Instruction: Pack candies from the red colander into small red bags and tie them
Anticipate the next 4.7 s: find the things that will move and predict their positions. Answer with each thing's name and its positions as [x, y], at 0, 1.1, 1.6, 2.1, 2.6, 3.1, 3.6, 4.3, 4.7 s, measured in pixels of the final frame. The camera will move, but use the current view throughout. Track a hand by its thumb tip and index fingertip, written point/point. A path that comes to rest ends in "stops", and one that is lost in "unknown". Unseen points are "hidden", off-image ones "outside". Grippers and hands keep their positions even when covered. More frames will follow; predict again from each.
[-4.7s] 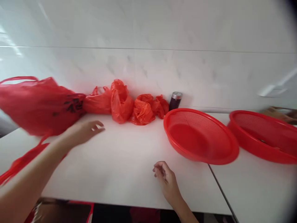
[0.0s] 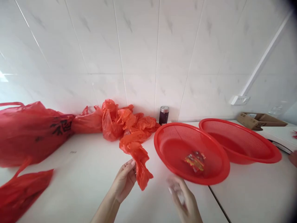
small red plastic bag: [137, 158] [157, 187] [133, 202] [130, 204] [136, 196] [132, 193] [137, 212] [137, 203] outside
left hand: [136, 162]/[139, 165] [123, 193]/[128, 184] unknown
right hand: [171, 188]/[169, 180] [171, 171]/[166, 167] outside outside/[150, 195] [145, 196]/[145, 170] [163, 196]/[145, 179] [154, 209]/[146, 187] [157, 215]/[146, 186] [185, 163]/[181, 143]

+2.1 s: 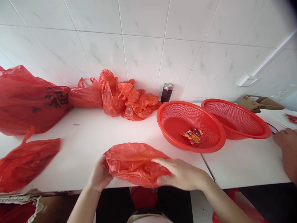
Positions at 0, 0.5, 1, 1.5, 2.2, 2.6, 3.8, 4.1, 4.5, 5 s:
small red plastic bag: [137, 164] [141, 159] [137, 157] [141, 169] [141, 164] [147, 181] [154, 170] [148, 166] [150, 166] [151, 166]
bunch of wrapped candies: [193, 136] [193, 136] [193, 136] [193, 136] [193, 136] [194, 136] [148, 164] [149, 162] stops
right hand: [159, 181]/[153, 158] [149, 159]/[148, 141] [163, 159]/[148, 147] [155, 168]/[148, 153] [159, 171]/[150, 152] [185, 136]/[183, 119] [149, 161]/[148, 155] [164, 166]/[156, 153] [157, 156]/[155, 153] [192, 145]/[189, 136]

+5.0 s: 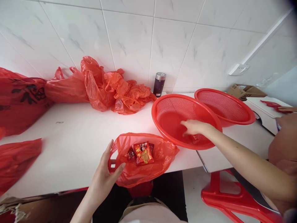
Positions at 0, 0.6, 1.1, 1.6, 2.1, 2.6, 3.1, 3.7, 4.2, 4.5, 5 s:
small red plastic bag: [143, 159] [141, 159] [141, 157] [141, 155] [137, 156] [135, 159] [138, 159] [131, 164] [129, 149] [120, 133] [117, 149]
small wrapped candy: [195, 137] [168, 122] hidden hidden hidden hidden hidden hidden hidden hidden hidden
left hand: [123, 161]/[111, 141] [115, 156]/[104, 142] [118, 155]/[109, 141] [116, 162]/[117, 160] [107, 159]/[107, 161] [99, 160]/[106, 154] [104, 159]/[99, 153] [84, 157]/[87, 157] [57, 116]/[60, 106] [16, 82]/[34, 101] [74, 90]/[86, 96]
right hand: [184, 135]/[182, 126] [167, 125]/[165, 119] [171, 152]/[163, 142] [150, 156]/[149, 148] [150, 152]/[148, 149] [155, 153]/[152, 147] [174, 154]/[177, 155] [176, 149]/[173, 142] [192, 106]/[187, 102] [191, 73]/[187, 68] [158, 116]/[153, 107]

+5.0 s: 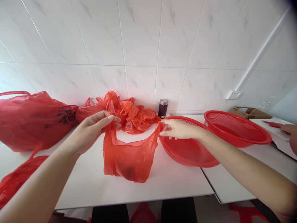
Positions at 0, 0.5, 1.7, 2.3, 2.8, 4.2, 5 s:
small red plastic bag: [130, 158] [131, 158] [141, 164] [135, 155] [137, 150] [135, 160] [132, 160]
left hand: [112, 116]/[116, 119] [136, 149]/[138, 138] [128, 134]/[137, 132] [127, 139]/[131, 136] [124, 138]/[133, 137] [124, 153]/[129, 146] [124, 152]/[126, 145]
right hand: [161, 134]/[158, 127] [136, 128]/[132, 128] [138, 138]/[130, 131] [144, 122]/[142, 127] [156, 120]/[155, 122] [145, 149]/[140, 148] [134, 157]/[133, 159]

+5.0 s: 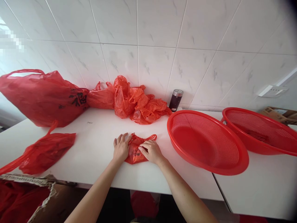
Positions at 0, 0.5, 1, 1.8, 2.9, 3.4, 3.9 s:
small red plastic bag: [137, 150] [142, 154] [141, 157] [137, 164] [96, 143] [49, 154] hidden
left hand: [130, 141]/[133, 134] [133, 146]/[136, 132] [140, 144]/[138, 136] [113, 161]/[116, 161] [101, 133]/[100, 133] [54, 141]/[48, 143] unknown
right hand: [140, 148]/[139, 149] [152, 140]/[152, 134] [148, 130]/[145, 134] [156, 123]/[152, 135] [154, 138]/[152, 136] [138, 161]/[137, 162] [138, 162]/[137, 163]

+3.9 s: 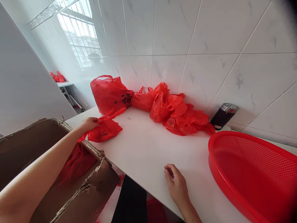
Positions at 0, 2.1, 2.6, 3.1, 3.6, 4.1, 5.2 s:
small red plastic bag: hidden hidden hidden [180, 102] [178, 102] [177, 101] [159, 154]
small red plastic bag: hidden hidden hidden hidden hidden [190, 105] [220, 183]

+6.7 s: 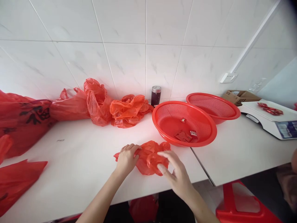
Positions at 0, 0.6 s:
small red plastic bag: [149, 157] [135, 158]
left hand: [135, 154]/[141, 150] [128, 147]/[125, 144]
right hand: [161, 165]/[158, 155] [163, 167]/[150, 161]

